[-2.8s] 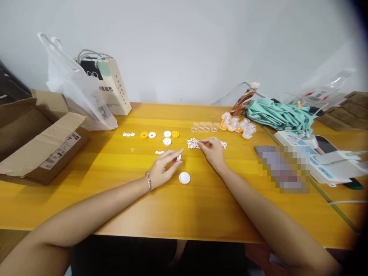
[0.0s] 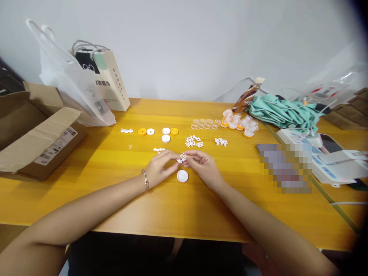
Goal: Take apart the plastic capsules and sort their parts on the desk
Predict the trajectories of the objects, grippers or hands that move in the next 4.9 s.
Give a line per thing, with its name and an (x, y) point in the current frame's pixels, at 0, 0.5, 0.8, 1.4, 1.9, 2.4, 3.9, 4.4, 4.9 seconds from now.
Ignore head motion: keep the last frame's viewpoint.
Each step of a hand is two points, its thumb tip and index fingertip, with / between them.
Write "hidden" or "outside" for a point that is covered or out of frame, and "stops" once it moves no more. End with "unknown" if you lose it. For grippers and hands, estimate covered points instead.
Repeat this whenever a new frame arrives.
white plastic disc: (182, 176) (182, 176) (182, 176) (182, 176) (182, 176) (182, 176) (183, 170) (179, 162) (175, 139)
small white plastic frame: (183, 156) (188, 155) (199, 143) (197, 141) (194, 147) stops
small white plastic core: (179, 161) (182, 169) (182, 166) (182, 164) (182, 159) (233, 139) (231, 144) stops
left hand: (178, 163)/(182, 160) (182, 168)/(183, 168) (181, 167)/(184, 167) (180, 165)/(184, 164) (178, 163)/(178, 154) (183, 179)/(185, 168) (185, 178)/(185, 167) (179, 167)/(179, 158) (177, 142)/(173, 141)
right hand: (185, 158)/(183, 155) (190, 153)/(189, 153) (201, 138)/(198, 137) (198, 139)/(196, 136) (183, 160)/(183, 161) (234, 139)/(234, 141) (184, 176)/(183, 168) stops

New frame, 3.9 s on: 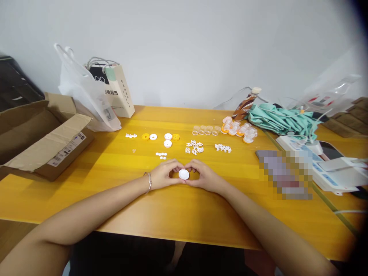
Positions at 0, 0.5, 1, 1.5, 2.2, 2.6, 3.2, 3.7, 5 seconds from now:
white plastic disc: (184, 174) (180, 166) (177, 145) stops
tiny white gear: hidden hidden (180, 172) (180, 171) (181, 173) (179, 173) (179, 172) (157, 154) (157, 158)
left hand: (185, 182)/(185, 171) (180, 171)/(180, 162) (178, 147)/(175, 146) (180, 160)/(183, 158) (179, 174)/(183, 173) (179, 173)/(182, 173) (179, 172)/(180, 174) (158, 155)/(157, 156) (184, 177)/(185, 175)

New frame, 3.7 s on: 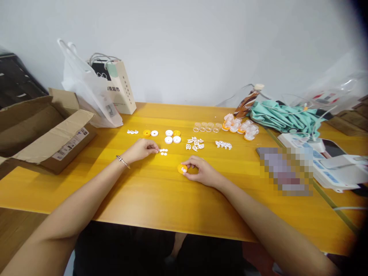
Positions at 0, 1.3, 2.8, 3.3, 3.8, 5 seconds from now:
left hand: (159, 150)/(158, 152) (185, 172)/(186, 170) (183, 171)/(183, 172) (182, 170)/(184, 171) (184, 171)/(185, 170) (177, 167)/(178, 166)

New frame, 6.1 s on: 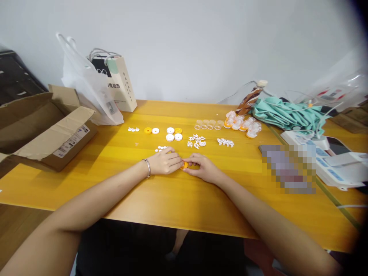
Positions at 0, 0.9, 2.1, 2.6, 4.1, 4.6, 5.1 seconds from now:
left hand: (180, 164)/(181, 165) (179, 165)/(182, 165) (182, 163)/(182, 164) (182, 162)/(181, 162) (134, 145)/(130, 145) (171, 153)/(170, 147) (184, 169)/(185, 160)

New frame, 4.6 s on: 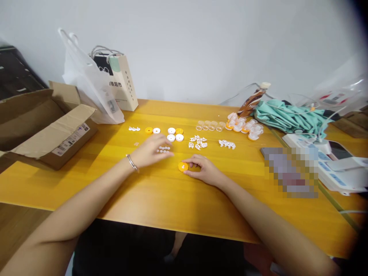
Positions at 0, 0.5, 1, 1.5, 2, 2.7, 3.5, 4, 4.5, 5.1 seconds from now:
yellow plastic disc: (183, 166) (184, 165) (173, 147) (157, 130) stops
small round white peg: hidden (184, 165) (183, 166) (183, 166) (183, 166) (158, 140) (128, 130) stops
left hand: (173, 154)/(171, 147) (185, 170)/(186, 161) (171, 152)/(175, 138) (158, 133)/(157, 128) (178, 157)/(181, 151) (157, 140)/(156, 142) (127, 130)/(126, 130) (167, 166)/(174, 153) (173, 188)/(185, 169) (173, 187)/(186, 169)
right hand: (185, 171)/(182, 164) (185, 172)/(182, 162) (188, 173)/(185, 155) (188, 171)/(185, 158) (188, 172)/(185, 157) (190, 168)/(186, 161) (191, 168)/(189, 167) (224, 139)/(221, 141) (253, 134)/(265, 129) (248, 133)/(260, 129)

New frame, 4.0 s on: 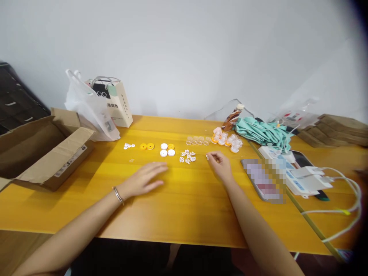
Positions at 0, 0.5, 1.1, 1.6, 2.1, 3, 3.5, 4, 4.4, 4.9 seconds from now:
clear domed plastic capsule: (235, 148) (237, 145) (236, 145) (233, 148) (178, 181) stops
left hand: (160, 182)/(166, 170) (166, 202)/(177, 184) (166, 201)/(177, 184) unknown
right hand: (208, 155)/(207, 156) (234, 148)/(243, 144) (230, 147)/(239, 143) (225, 148)/(239, 145) (176, 186)/(181, 166) (172, 186)/(181, 179) (173, 181)/(181, 185) (177, 187)/(179, 173) (177, 185)/(178, 178) (176, 185)/(178, 179)

